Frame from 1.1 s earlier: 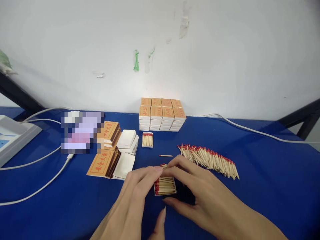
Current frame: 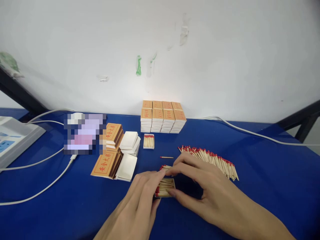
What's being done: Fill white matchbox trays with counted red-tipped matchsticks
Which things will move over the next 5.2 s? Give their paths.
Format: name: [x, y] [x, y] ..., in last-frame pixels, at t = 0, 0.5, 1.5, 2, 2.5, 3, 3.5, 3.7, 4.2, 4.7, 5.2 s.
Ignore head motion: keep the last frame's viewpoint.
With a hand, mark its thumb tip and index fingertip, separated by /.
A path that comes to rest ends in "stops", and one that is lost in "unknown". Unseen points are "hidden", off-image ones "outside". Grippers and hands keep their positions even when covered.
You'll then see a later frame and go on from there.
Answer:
white tray filled with matches: [165, 187] [165, 191] [169, 202] [167, 202] [167, 198] [165, 193] [165, 192] [165, 192] [163, 192] [163, 189] [165, 189]
small bunch of matchsticks: [166, 167] [166, 167] [166, 167] [166, 167] [169, 170] [171, 172] [170, 174] [170, 173] [167, 172] stops
left hand: [153, 194]/[168, 170] [155, 199]/[166, 169] [150, 209]/[174, 178] [155, 204]/[173, 178] [159, 203]/[173, 174] [159, 200]/[168, 171] [158, 200]/[168, 171] [158, 199]/[168, 170] [158, 198]/[164, 168] [158, 197]/[165, 169] [154, 197]/[165, 168]
right hand: [173, 184]/[167, 179] [168, 206]/[164, 182] [179, 164]/[173, 161] [177, 158]/[176, 161] [173, 166]/[172, 167] [178, 165]/[178, 169] [178, 168]/[180, 172] [178, 166]/[179, 172] [168, 186]/[168, 194] [169, 183]/[167, 189] [170, 181]/[169, 188]

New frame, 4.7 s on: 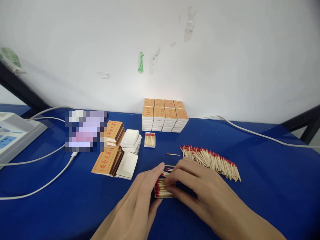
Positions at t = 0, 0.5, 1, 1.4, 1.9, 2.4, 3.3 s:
white tray filled with matches: [164, 188] [166, 188] [165, 187] [164, 189] [166, 184] [166, 190] [166, 194]
left hand: [158, 196]/[166, 168] [154, 195]/[167, 167] [155, 195]/[168, 168] [155, 198]/[165, 169] [150, 194]/[163, 168] [152, 199]/[164, 169] [154, 208]/[169, 171]
right hand: [169, 182]/[168, 188] [171, 180]/[170, 187] [172, 182]/[173, 191] [166, 181]/[164, 187] [169, 182]/[167, 180] [168, 206]/[161, 181] [184, 190]/[183, 198]

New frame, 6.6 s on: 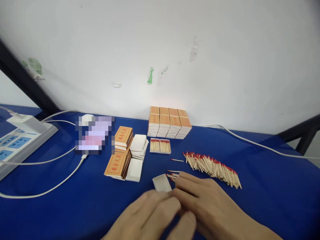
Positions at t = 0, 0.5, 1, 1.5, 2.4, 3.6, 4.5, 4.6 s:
empty white matchbox tray: hidden [167, 190] [171, 192] [171, 193] [174, 198] [168, 196] [167, 192] [166, 192]
small bunch of matchsticks: [173, 175] [178, 173] [179, 166] [174, 172] [174, 173] [171, 173] stops
right hand: [170, 199]/[172, 209] [176, 176]/[178, 175] [179, 169]/[185, 181] [174, 171]/[181, 183] [176, 169]/[178, 180] [173, 172]/[176, 177] [174, 173]/[178, 181] [174, 173]/[177, 181]

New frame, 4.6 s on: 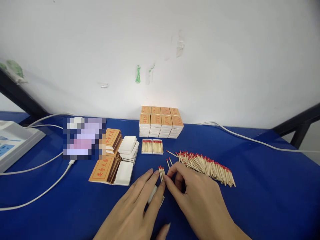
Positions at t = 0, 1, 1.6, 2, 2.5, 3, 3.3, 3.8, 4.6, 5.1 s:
empty white matchbox tray: [154, 197] [154, 197] [154, 203] [154, 206] stops
left hand: [155, 211]/[164, 181] [156, 212]/[164, 188] [152, 208]/[162, 189] [156, 208]/[166, 193] [156, 209]/[166, 194] [156, 208]/[166, 191] [157, 209]/[166, 192] [155, 208]/[165, 190] stops
right hand: [166, 175]/[169, 183] [172, 165]/[177, 170] [171, 176]/[173, 184] [172, 174]/[174, 179] [174, 179]/[174, 186] [171, 187]/[174, 178] [169, 182]/[174, 181] [172, 177]/[175, 177] [168, 171]/[170, 178] [184, 174]/[184, 177]

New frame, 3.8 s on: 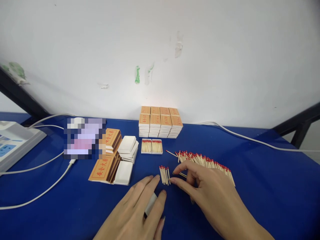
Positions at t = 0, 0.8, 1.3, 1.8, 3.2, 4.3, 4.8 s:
single red-tipped matchstick: [183, 175] [181, 174] [180, 174] [172, 171] [167, 175] hidden hidden
right hand: [171, 177]/[174, 177] [167, 171]/[169, 178] [183, 174]/[183, 176] [175, 172]/[177, 177] [172, 174]/[172, 178] [174, 172]/[177, 178] [177, 163]/[174, 164]

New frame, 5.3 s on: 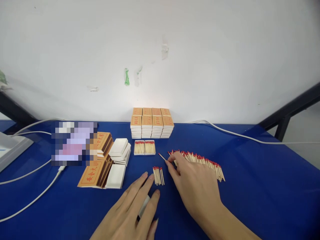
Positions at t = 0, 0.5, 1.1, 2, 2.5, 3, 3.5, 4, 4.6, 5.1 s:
single red-tipped matchstick: [163, 158] [164, 173] [163, 177] hidden hidden hidden hidden hidden hidden hidden
right hand: [170, 161]/[172, 165] [171, 176]/[173, 183] [166, 174]/[168, 180] [177, 159]/[177, 165] [175, 157]/[178, 163] [175, 154]/[178, 158] [177, 154]/[177, 156] [173, 159]/[175, 162] [177, 158]/[179, 161] [171, 153]/[177, 162]

